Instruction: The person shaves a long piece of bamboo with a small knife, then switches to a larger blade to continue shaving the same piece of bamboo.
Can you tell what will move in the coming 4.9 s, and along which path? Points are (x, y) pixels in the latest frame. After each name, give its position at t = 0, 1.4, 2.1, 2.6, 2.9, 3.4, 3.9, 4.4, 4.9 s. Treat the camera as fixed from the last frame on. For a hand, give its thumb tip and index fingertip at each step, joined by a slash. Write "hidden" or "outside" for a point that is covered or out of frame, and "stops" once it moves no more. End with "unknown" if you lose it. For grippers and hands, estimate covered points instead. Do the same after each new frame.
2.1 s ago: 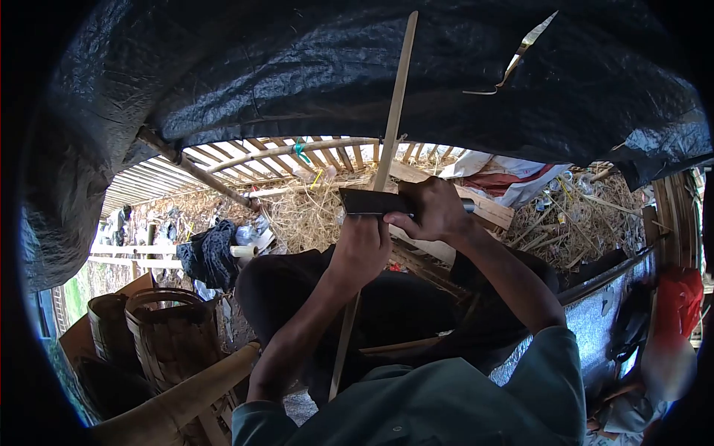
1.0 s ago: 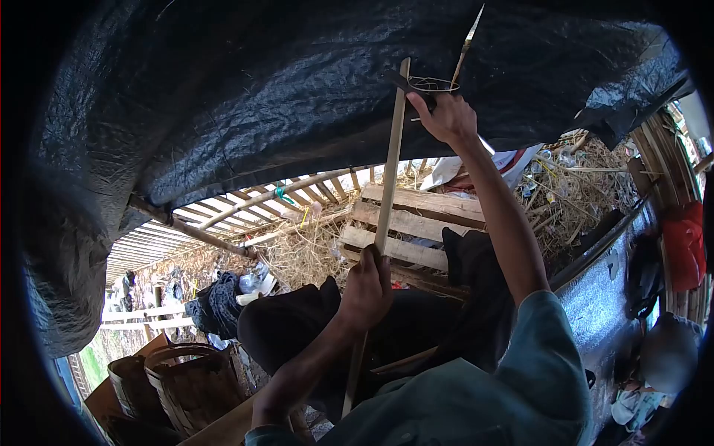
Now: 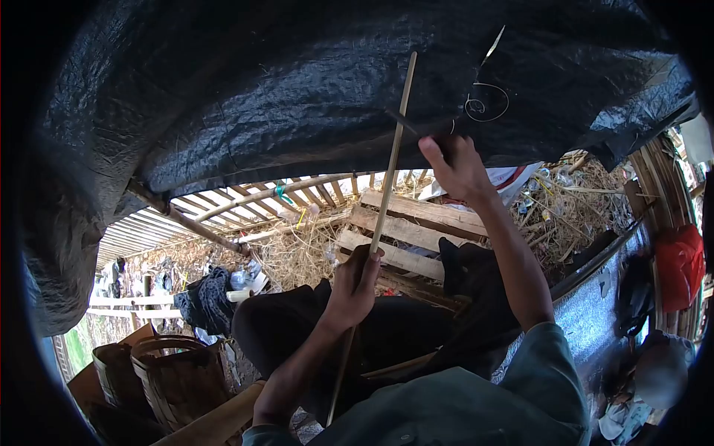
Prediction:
long bamboo strip: (378, 227) (363, 224) (396, 224) (407, 230) (409, 229) (408, 229) (409, 234) (408, 229) (342, 219)
dark knife with metal handle: (430, 143) (394, 174) (437, 115) (456, 108) (458, 104) (458, 103) (496, 92) (493, 115) (396, 187)
left hand: (374, 256)/(379, 259) (371, 252)/(367, 254) (398, 273)/(386, 252) (405, 283)/(394, 262) (406, 286)/(396, 265) (408, 286)/(397, 265) (402, 296)/(394, 273) (401, 278)/(395, 288) (333, 208)/(349, 239)
right hand: (417, 140)/(429, 151) (375, 181)/(400, 174) (425, 114)/(442, 124) (439, 102)/(450, 112) (441, 99)/(452, 111) (440, 98)/(453, 109) (492, 86)/(496, 106) (502, 93)/(489, 125) (388, 194)/(403, 189)

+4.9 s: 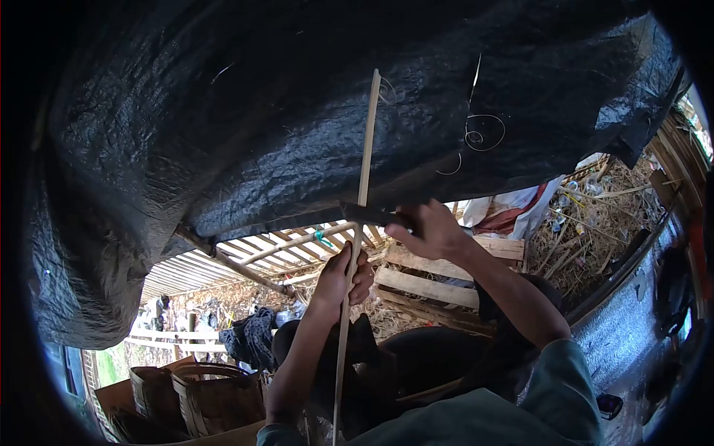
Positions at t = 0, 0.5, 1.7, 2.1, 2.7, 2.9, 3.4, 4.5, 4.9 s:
long bamboo strip: (355, 250) (359, 242) (389, 252) (375, 253) (387, 255) (393, 252) (402, 252) (393, 253) (363, 262)
dark knife with metal handle: (396, 221) (376, 264) (409, 178) (394, 229) (397, 198) (408, 174) (424, 159) (443, 151) (402, 200)
left hand: (347, 242)/(361, 265) (350, 250)/(363, 260) (382, 268)/(392, 284) (368, 261)/(380, 278) (390, 287)/(385, 284) (397, 286)/(392, 288) (401, 285)/(397, 284) (394, 280)/(393, 288) (364, 250)/(387, 267)
right hand: (387, 227)/(404, 222) (360, 287)/(387, 261) (393, 183)/(417, 179) (379, 242)/(401, 224) (381, 209)/(404, 193) (393, 184)/(421, 175) (406, 163)/(430, 163) (429, 147)/(441, 159) (393, 204)/(409, 196)

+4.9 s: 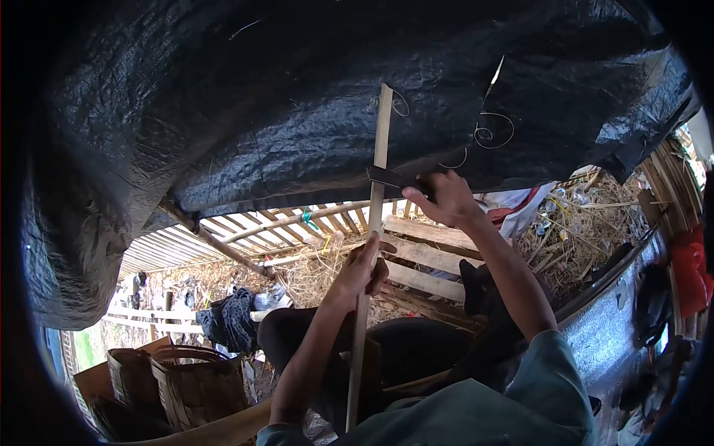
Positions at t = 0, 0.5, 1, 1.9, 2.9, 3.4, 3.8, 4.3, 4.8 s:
long bamboo strip: (370, 248) (373, 251) (400, 260) (379, 278) (390, 278) (380, 282) (380, 282) (402, 286) (383, 275)
dark knife with metal handle: (415, 187) (437, 168) (443, 172) (411, 247) (415, 191) (435, 157) (405, 233) (456, 158) (431, 177)
left hand: (373, 235)/(393, 254) (374, 196)/(395, 216) (416, 241)/(421, 242) (369, 262)/(387, 281) (380, 278)/(392, 305) (371, 288)/(381, 313) (371, 282)/(383, 308) (401, 299)/(401, 312) (373, 275)/(388, 296)
right hand: (407, 190)/(421, 184) (429, 172)/(439, 175) (433, 178)/(444, 178) (395, 266)/(418, 246) (395, 200)/(421, 190) (421, 145)/(433, 156) (392, 249)/(415, 228) (438, 153)/(462, 166) (420, 181)/(433, 179)

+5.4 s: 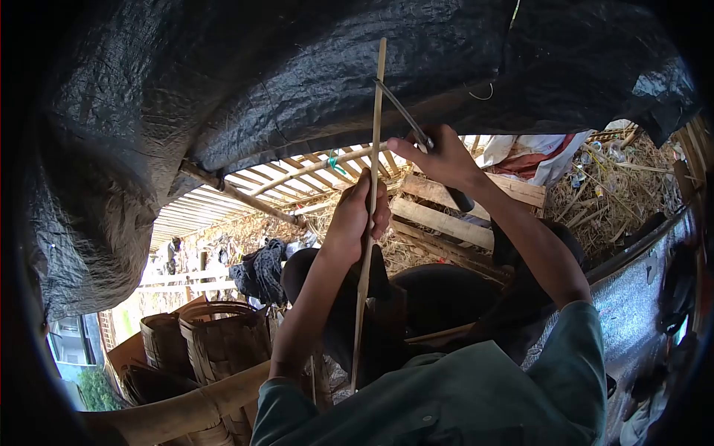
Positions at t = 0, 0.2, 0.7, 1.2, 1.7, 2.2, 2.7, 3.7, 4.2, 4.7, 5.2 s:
long bamboo strip: (371, 207) (389, 211) (427, 186) (404, 190) (379, 208) (389, 199) (387, 190) (383, 197) (405, 206) (391, 195) (387, 200)
dark knife with metal handle: (424, 140) (414, 148) (463, 97) (441, 125) (438, 114) (407, 214) (405, 224) (406, 231) (429, 190) (421, 216) (416, 230)
left hand: (363, 171)/(378, 197) (382, 175)/(399, 199) (397, 221)/(429, 245) (392, 198)/(408, 223) (366, 193)/(386, 220) (386, 200)/(399, 211) (385, 219)/(380, 203) (384, 235)/(380, 211) (396, 217)/(407, 238) (384, 211)/(394, 229) (385, 221)/(389, 233)
right hand: (388, 146)/(409, 156) (380, 154)/(394, 160) (431, 89)/(446, 113) (421, 107)/(425, 135) (445, 75)/(424, 128) (394, 236)/(408, 206) (389, 247)/(403, 214) (387, 251)/(412, 221) (406, 200)/(438, 189) (401, 232)/(425, 209) (395, 250)/(419, 222)

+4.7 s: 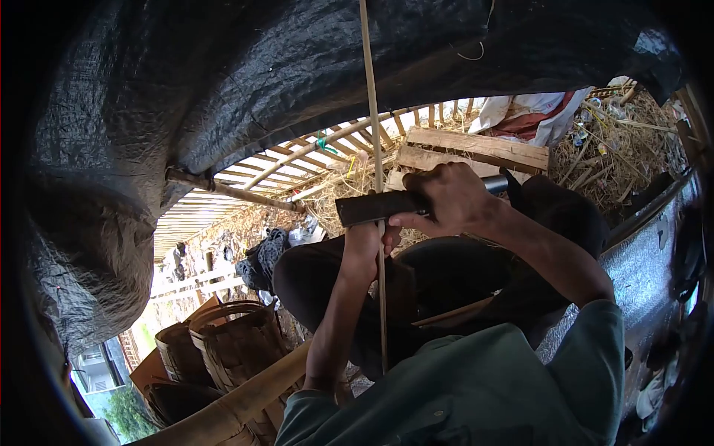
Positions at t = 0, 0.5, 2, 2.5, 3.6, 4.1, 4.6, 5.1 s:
dark knife with metal handle: (415, 201) (412, 216) (405, 214) (407, 168) (407, 211) (413, 128) (408, 193) (413, 167)
left hand: (373, 198)/(387, 217) (376, 207)/(383, 220) (372, 207)/(384, 213) (373, 193)/(381, 223) (373, 206)/(388, 221) (373, 197)/(394, 228) (359, 197)/(380, 226) (370, 196)/(403, 229)
right hand: (394, 223)/(420, 190) (390, 243)/(414, 206) (385, 243)/(404, 202) (381, 190)/(410, 157) (387, 237)/(409, 202) (387, 139)/(415, 126) (385, 215)/(407, 183) (386, 192)/(415, 158)

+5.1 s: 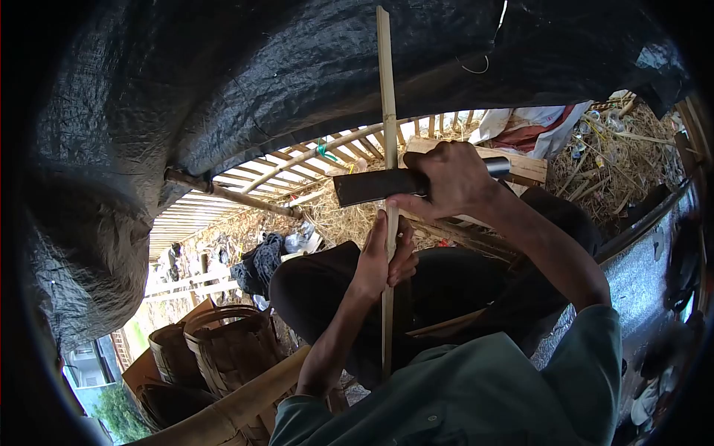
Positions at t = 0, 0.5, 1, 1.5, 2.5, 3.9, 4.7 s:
long bamboo strip: (392, 201) (401, 186) (405, 185) (403, 190) (413, 190) (391, 191) (433, 199)
dark knife with metal handle: (417, 181) (423, 137) (426, 108) (425, 108) (461, 82) (430, 173) (473, 53)
left hand: (375, 208)/(406, 242) (383, 208)/(408, 245) (386, 212)/(410, 249) (388, 213)/(411, 248) (410, 220)/(433, 227) (400, 201)/(403, 186) (436, 229)/(432, 225)
right hand: (391, 206)/(419, 172) (393, 157)/(426, 132) (397, 124)/(421, 103) (398, 113)/(419, 96) (447, 79)/(454, 82) (405, 201)/(431, 167) (441, 63)/(463, 69)

